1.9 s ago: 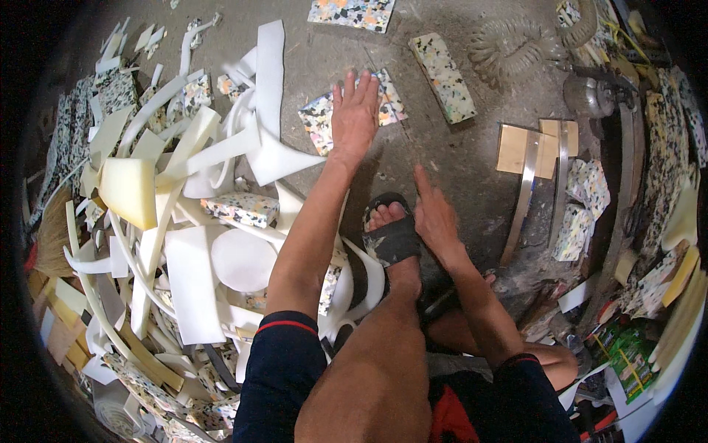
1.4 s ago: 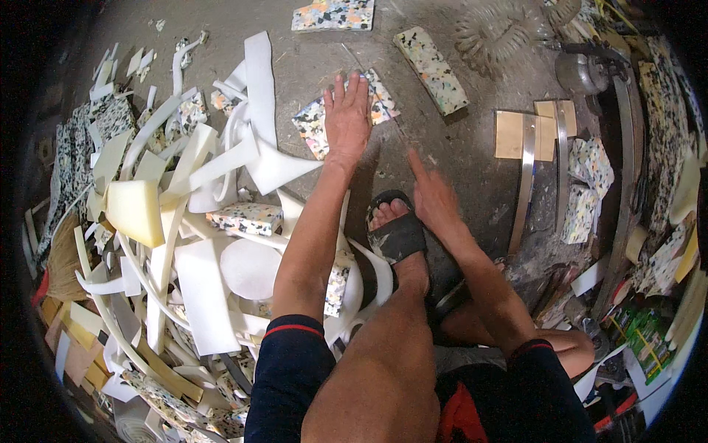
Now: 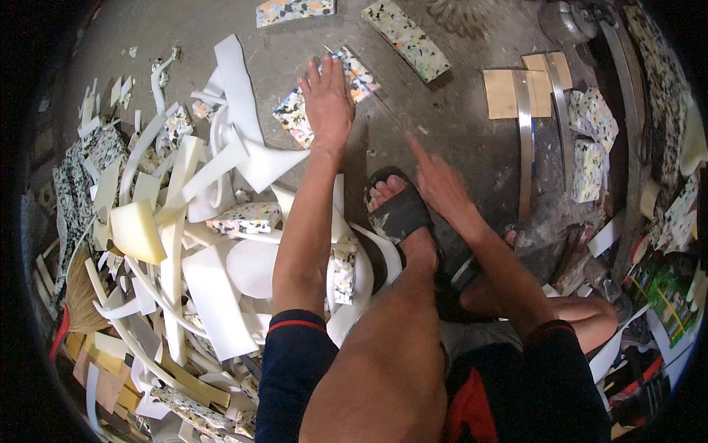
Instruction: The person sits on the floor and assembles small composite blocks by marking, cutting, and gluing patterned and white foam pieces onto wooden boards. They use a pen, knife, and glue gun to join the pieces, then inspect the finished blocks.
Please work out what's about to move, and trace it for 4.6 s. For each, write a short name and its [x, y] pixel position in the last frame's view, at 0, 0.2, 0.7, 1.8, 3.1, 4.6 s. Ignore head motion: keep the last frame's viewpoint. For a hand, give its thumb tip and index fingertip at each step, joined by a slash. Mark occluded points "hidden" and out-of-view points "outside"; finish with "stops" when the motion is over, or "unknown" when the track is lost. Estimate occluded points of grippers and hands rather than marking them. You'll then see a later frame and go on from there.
small speckled foam offcut: hidden hidden [353, 56] hidden [252, 17] [252, 17]
white speckled foam block: [295, 10] [295, 10] [295, 10] [301, 6] [204, 215] [199, 327]
greenish speckled foam block: [405, 40] [405, 40] [405, 40] [405, 40] [258, 250] hidden
long knife with wooden handle: [400, 124] [401, 118] [420, 143] [468, 175] stops
left hand: [346, 80]/[336, 62] [345, 75]/[333, 58] [337, 92]/[313, 76] [317, 15]/outside [226, 237]/[209, 221] [210, 284]/[191, 281]
right hand: [421, 174]/[412, 136] [427, 181]/[418, 144] [441, 192]/[434, 158] [440, 122]/[457, 84] [261, 247]/[234, 216] unknown

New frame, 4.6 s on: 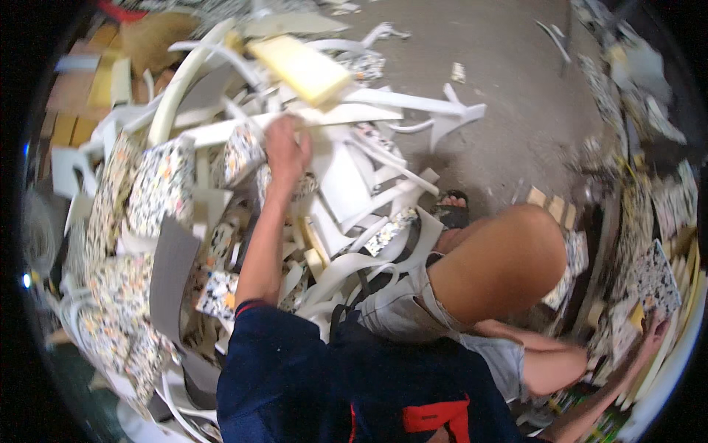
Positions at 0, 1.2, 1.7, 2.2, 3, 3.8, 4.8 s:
greenish speckled foam block: [657, 277] hidden hidden [523, 332] stops
long knife with wooden handle: [494, 234] [494, 234] [494, 234] [494, 234] [532, 220] [611, 228] [611, 228]
white rectangular foam sheet: [341, 177] [630, 187] [628, 319] hidden hidden [543, 346] [543, 346]
wooden board with metal strip: [544, 203] [544, 203] [544, 203] [544, 203] [544, 203] [544, 203] [491, 96]
left hand: [303, 142]/[295, 124] [630, 161]/[623, 125] [543, 90]/[535, 83] [458, 156]/[456, 139] [426, 197]/[433, 190] [443, 233]/[447, 229] [492, 139]/[488, 146]
right hand: [658, 311]/[666, 306] [618, 317]/[647, 296] [636, 327]/[641, 324] [579, 370]/[582, 369] [479, 265]/[494, 263] [520, 291]/[533, 293] [541, 195]/[543, 197]

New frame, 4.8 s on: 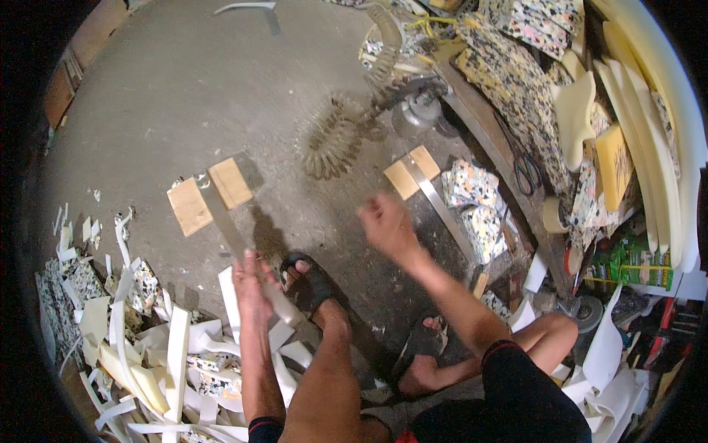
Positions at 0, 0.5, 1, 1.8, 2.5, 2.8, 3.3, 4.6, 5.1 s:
wooden board with metal strip: [210, 196] [248, 202] [379, 190] [238, 217] [180, 217] [177, 214] [160, 200] [138, 229] [135, 234]
wooden board with metal strip: [412, 172] [412, 171] [428, 159] [390, 197] stops
blue pen: [416, 243] [416, 243] [416, 243] [418, 239] hidden hidden hidden hidden [350, 310]
metal glue spray gun with coiled hose: [418, 109] [418, 109] [418, 109] [418, 109] [422, 106] [412, 117] [247, 236] [193, 268] [210, 276]
left hand: [250, 252]/[258, 256] [279, 261]/[295, 264] [376, 251]/[380, 260] [271, 261]/[283, 257] [225, 257]/[231, 249] [214, 259]/[229, 257] [191, 255]/[211, 248] [175, 271]/[191, 263] [175, 271]/[191, 264]
right hand: [363, 215]/[368, 206] [438, 220]/[447, 211] [438, 237]/[454, 229] [421, 254]/[428, 248] [387, 87]/[434, 106] [417, 116]/[435, 117] [282, 242]/[277, 221] [195, 286]/[209, 239] [216, 293]/[221, 253]

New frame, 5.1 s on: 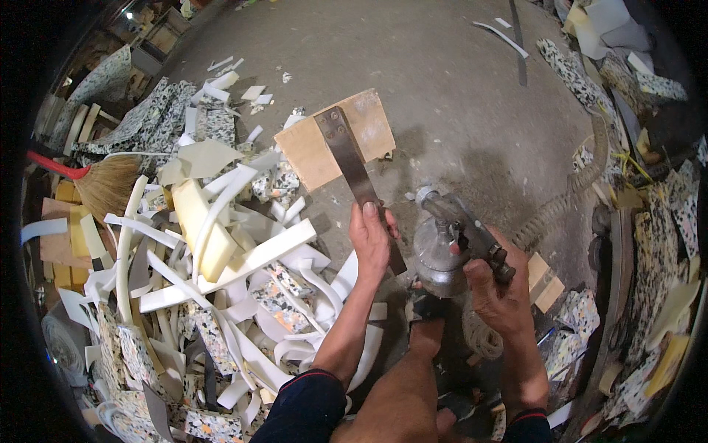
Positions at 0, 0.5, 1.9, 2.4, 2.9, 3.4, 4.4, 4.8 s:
wooden board with metal strip: [335, 140] [356, 142] [382, 146] [385, 157] [365, 155] [378, 168] [382, 197] [252, 217]
metal glue spray gun with coiled hose: [454, 244] [458, 254] [427, 296] [454, 276] [471, 277] [491, 277] [589, 237] [589, 234]
left hand: [367, 202]/[380, 208] [384, 203]/[392, 207] [402, 208]/[401, 213] [400, 216]/[402, 222] [390, 217]/[396, 221] [396, 229]/[400, 235] [395, 261]/[389, 252] [298, 303]/[295, 296]
right hand: [457, 261]/[462, 232] [468, 274]/[475, 244] [460, 313]/[455, 290] [486, 307]/[486, 269] [482, 297]/[483, 271] [517, 295]/[515, 273] [603, 243]/[609, 246] [580, 255]/[586, 253]

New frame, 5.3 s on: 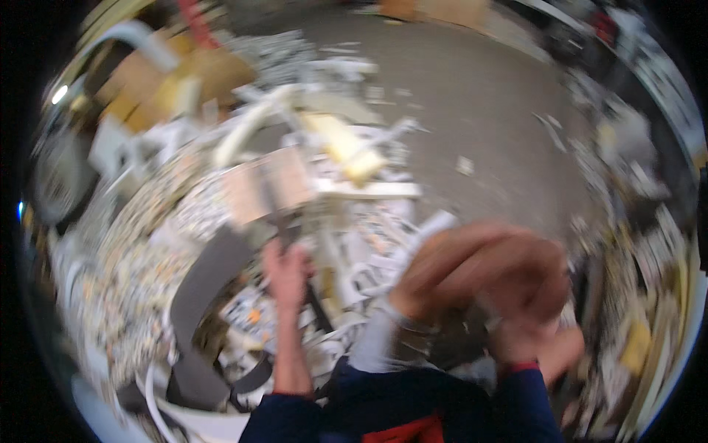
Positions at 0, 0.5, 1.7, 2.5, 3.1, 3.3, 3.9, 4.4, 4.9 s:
white rectangular foam sheet: hidden [506, 430] [506, 430] [506, 430] [506, 430] [499, 425] [545, 400] [580, 362] [558, 348]
wooden board with metal strip: [267, 186] [236, 204] [268, 183] [315, 166] [327, 96] [325, 80] [459, 92] [497, 178] [491, 203]
left hand: [297, 245]/[288, 240] [265, 256]/[264, 258] [290, 238]/[285, 240] [322, 219]/[315, 229] [325, 165]/[328, 151] [332, 139]/[331, 134] [429, 167]/[420, 160] [467, 243]/[465, 233] [447, 257]/[446, 242]

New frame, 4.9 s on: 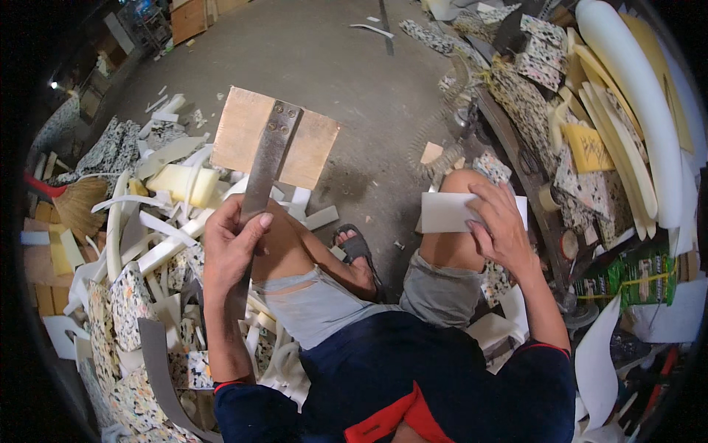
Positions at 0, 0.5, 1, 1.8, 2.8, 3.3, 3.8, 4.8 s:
white rectangular foam sheet: [470, 213] [464, 214] [388, 232] [356, 227] [369, 226] [386, 220] [374, 195] [364, 160]
wooden board with metal strip: [275, 138] [312, 138] [350, 158] [349, 159] [345, 169] [343, 172] [336, 150] [328, 138]
left hand: [270, 216]/[265, 203] [285, 204]/[269, 180] [299, 210]/[290, 177] [302, 213]/[293, 178] [313, 228]/[288, 194] [314, 223]/[285, 203] [306, 202]/[282, 191] [319, 173]/[294, 184]
right hand: [471, 229]/[475, 201] [476, 215]/[477, 194] [431, 183]/[416, 172] [410, 175]/[395, 168] [400, 184]/[399, 169] [397, 187]/[398, 169] [408, 153]/[402, 117] [371, 216]/[348, 165]

